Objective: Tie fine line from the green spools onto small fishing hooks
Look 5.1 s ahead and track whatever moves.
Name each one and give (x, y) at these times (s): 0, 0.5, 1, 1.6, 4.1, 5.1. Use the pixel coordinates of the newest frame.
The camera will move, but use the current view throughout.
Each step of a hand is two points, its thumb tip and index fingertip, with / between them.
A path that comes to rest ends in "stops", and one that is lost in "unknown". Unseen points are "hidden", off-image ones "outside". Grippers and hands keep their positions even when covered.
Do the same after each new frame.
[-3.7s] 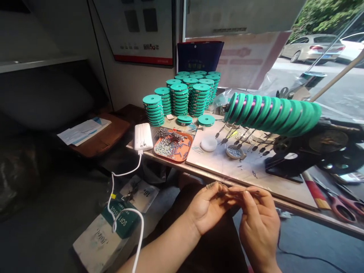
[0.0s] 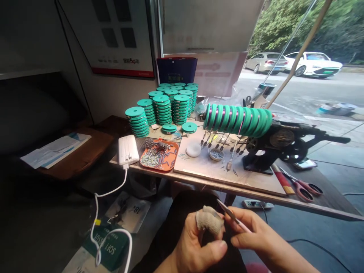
pink-handled pliers: (233, 217) (331, 195) stops
red and yellow lighter: (283, 180) (283, 180) (283, 182) (226, 174) (287, 183) (287, 183)
pink-handled scissors: (300, 185) (300, 185) (300, 185) (300, 185) (290, 220) (230, 227)
fine fishing line with small hook: hidden hidden hidden hidden (207, 205) (204, 214)
left hand: (227, 248)/(216, 246) (223, 229)/(224, 228) unknown
right hand: (235, 240)/(236, 237) (326, 185)/(327, 184) (275, 188)/(265, 178) (228, 175)/(217, 175) (282, 238)/(278, 230) (242, 240)/(240, 234)

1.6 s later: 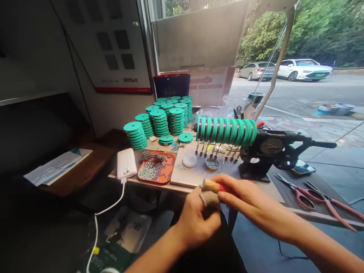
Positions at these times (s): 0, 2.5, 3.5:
red and yellow lighter: (216, 187) (280, 193) (280, 193)
pink-handled scissors: (299, 193) (285, 235) (226, 246)
fine fishing line with small hook: hidden (203, 218) (200, 227)
left hand: (217, 205)/(222, 203) (204, 217)/(205, 219) (201, 221)/(203, 224)
right hand: (219, 187)/(211, 186) (283, 253)/(278, 244) (242, 256)/(240, 249)

